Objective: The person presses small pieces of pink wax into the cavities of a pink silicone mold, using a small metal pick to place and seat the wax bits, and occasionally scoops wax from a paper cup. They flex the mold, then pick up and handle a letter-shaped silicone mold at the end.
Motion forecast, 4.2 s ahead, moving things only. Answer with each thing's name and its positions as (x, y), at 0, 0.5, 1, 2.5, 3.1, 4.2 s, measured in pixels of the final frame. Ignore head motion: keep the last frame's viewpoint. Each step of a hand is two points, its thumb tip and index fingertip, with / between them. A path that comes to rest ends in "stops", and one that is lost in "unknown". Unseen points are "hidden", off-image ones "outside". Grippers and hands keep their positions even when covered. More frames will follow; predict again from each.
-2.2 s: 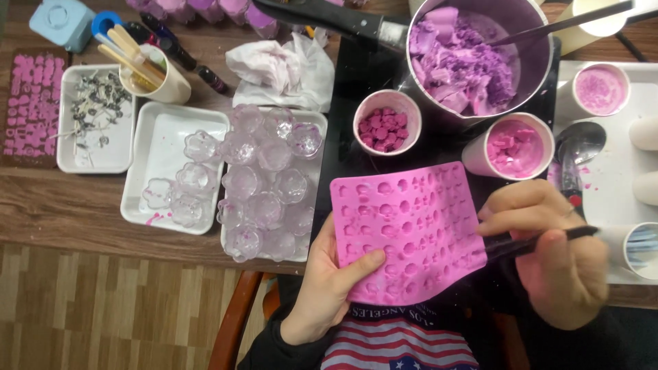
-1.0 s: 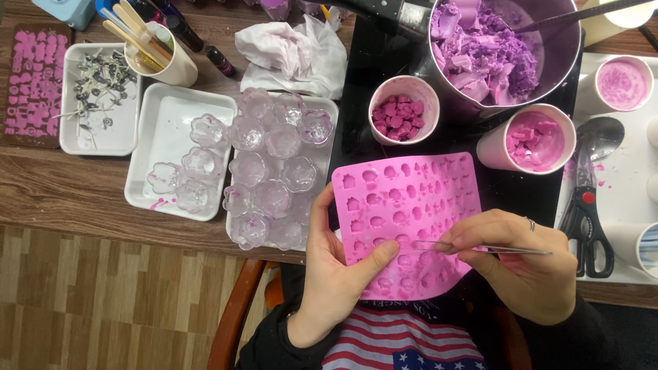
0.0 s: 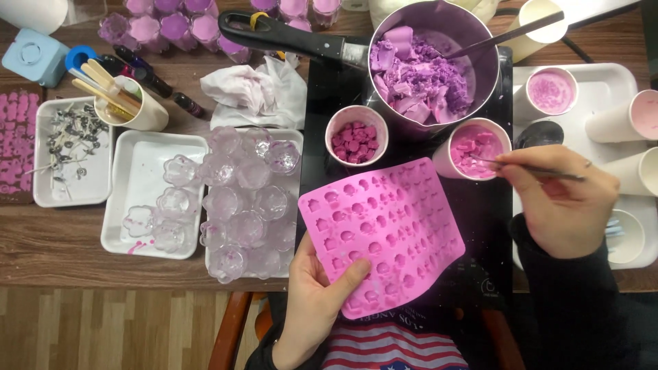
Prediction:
pink silicone mold: (382, 236) (383, 234) (382, 230) (382, 215) (379, 209) (377, 209)
metal tweezers: (529, 170) (532, 188) (531, 195) (446, 275) stops
left hand: (365, 263)/(350, 225) (362, 261)/(342, 220) (361, 265)/(347, 224) (371, 283)/(359, 229) (366, 262)/(321, 203) (361, 258)/(316, 203)
right hand: (513, 163)/(514, 153) (506, 182)/(509, 169) (509, 185)/(510, 176) (421, 275)/(428, 259) (422, 276)/(428, 260) (412, 273)/(425, 262)

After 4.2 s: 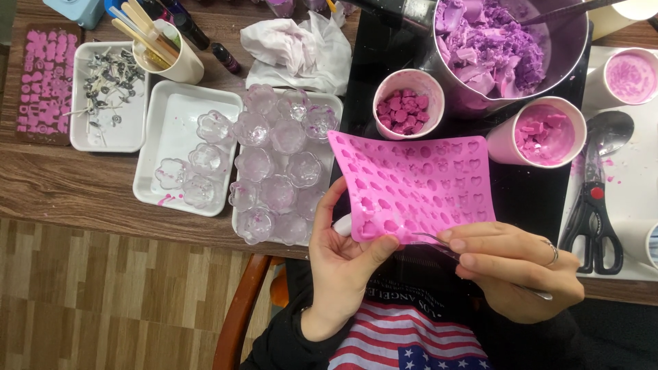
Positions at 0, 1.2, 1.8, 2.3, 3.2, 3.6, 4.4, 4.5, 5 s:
metal tweezers: (487, 267) (495, 232) (487, 225) (484, 225) (604, 157) (612, 160) (632, 157) (634, 165) (650, 164)
right hand: (448, 260)/(466, 250) (471, 226)/(474, 224) (474, 227)/(471, 215) (473, 227)/(473, 217) (580, 144)/(595, 135) (584, 152)/(596, 151) (603, 153)/(619, 152) (598, 160)/(612, 158) (644, 149)/(634, 155)

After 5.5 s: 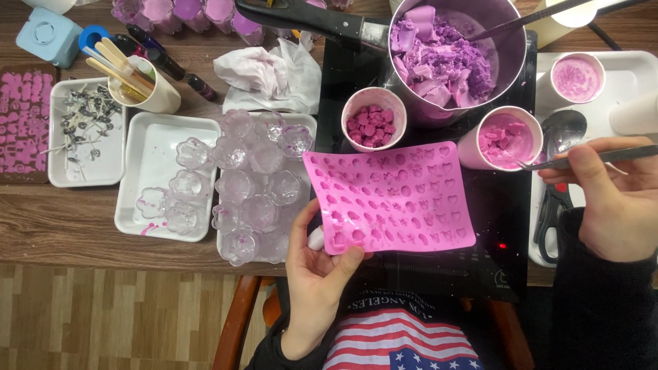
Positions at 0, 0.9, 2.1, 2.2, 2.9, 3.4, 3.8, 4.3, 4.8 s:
metal tweezers: (590, 158) (449, 244) (436, 230) (435, 228) (591, 163) (575, 148) (586, 145) (483, 242) (437, 248)
left hand: (359, 248)/(322, 198) (365, 250)/(331, 208) (374, 252)/(339, 212) (374, 251)/(340, 213) (372, 256)/(340, 216) (371, 257)/(340, 219) (371, 257)/(338, 218) (378, 255)/(353, 235) (375, 254)/(353, 237)
right hand: (573, 147)/(565, 160) (427, 245)/(437, 230) (425, 231)/(425, 223) (425, 231)/(424, 222) (577, 159)/(573, 167) (550, 138)/(562, 139) (557, 141)/(574, 138) (452, 243)/(456, 228) (412, 249)/(423, 236)

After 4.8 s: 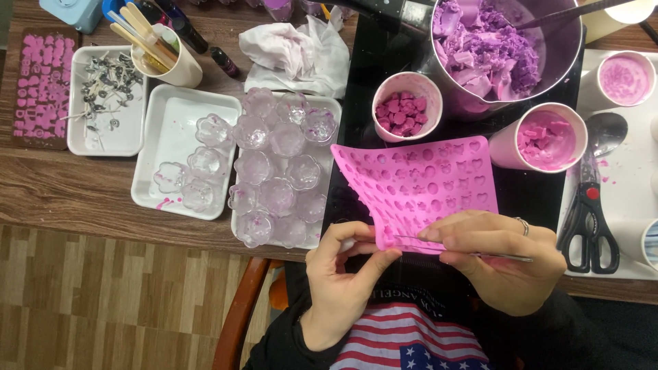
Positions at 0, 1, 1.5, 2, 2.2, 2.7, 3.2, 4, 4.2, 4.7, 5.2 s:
metal tweezers: (466, 251) (462, 243) (480, 231) (647, 169) (625, 162) (630, 170) (642, 207) (502, 218) (490, 221) (464, 227) (470, 230)
left hand: (394, 251)/(373, 231) (394, 251)/(377, 232) (395, 252)/(378, 231) (381, 256)/(343, 206) (380, 254)/(342, 203) (374, 252)/(337, 202) (365, 253)/(334, 192) (356, 243)/(338, 208) (355, 249)/(341, 216) stops
right hand: (438, 250)/(452, 237) (446, 246)/(452, 233) (468, 234)/(468, 225) (625, 155)/(638, 159) (603, 153)/(616, 152) (596, 152)/(614, 150) (599, 190)/(627, 183) (481, 218)/(491, 207) (468, 221)/(478, 210) (452, 225)/(458, 217) (454, 228)/(460, 219)

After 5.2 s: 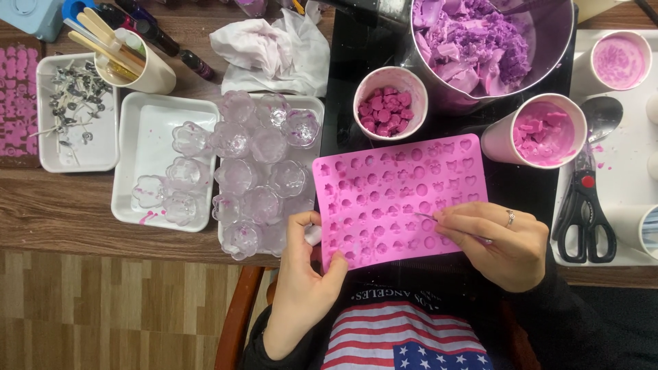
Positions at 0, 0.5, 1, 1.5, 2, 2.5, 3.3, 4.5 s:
pink silicone mold: (401, 202) (397, 209) (397, 218) (397, 218) (395, 219) (395, 227) stops
metal tweezers: (454, 227) (463, 207) (449, 201) (442, 197) (450, 197) (429, 194) (427, 194) (430, 188)
right hand: (438, 226)/(444, 217) (445, 208)/(452, 198) (434, 201)/(438, 190) (430, 200)/(431, 189) (435, 198)/(438, 188) (416, 200)/(418, 188) (413, 198)/(416, 189) (418, 195)/(418, 183)

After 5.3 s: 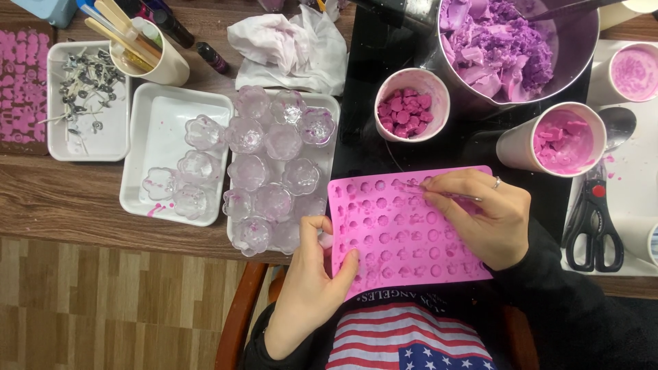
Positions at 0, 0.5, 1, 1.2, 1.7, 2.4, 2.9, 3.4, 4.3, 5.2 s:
metal tweezers: (442, 192) (444, 193) (448, 192) (446, 193) (445, 196) (466, 194) (643, 178) (613, 192) (464, 224) (620, 204)
left hand: (355, 251)/(333, 229) (354, 252)/(333, 229) (358, 254)/(334, 230) (362, 255)/(335, 231) (361, 255)/(336, 231) (359, 252)/(334, 228) (356, 237)/(327, 202) (357, 234)/(331, 200) (365, 239)/(343, 206) (365, 241)/(344, 207)
right hand: (428, 198)/(430, 186) (430, 197)/(433, 187) (432, 194)/(436, 185) (431, 194)/(436, 184) (428, 195)/(434, 183) (450, 192)/(453, 182) (613, 165)/(625, 167) (579, 177)/(601, 171) (448, 230)/(455, 219) (572, 197)/(590, 192)

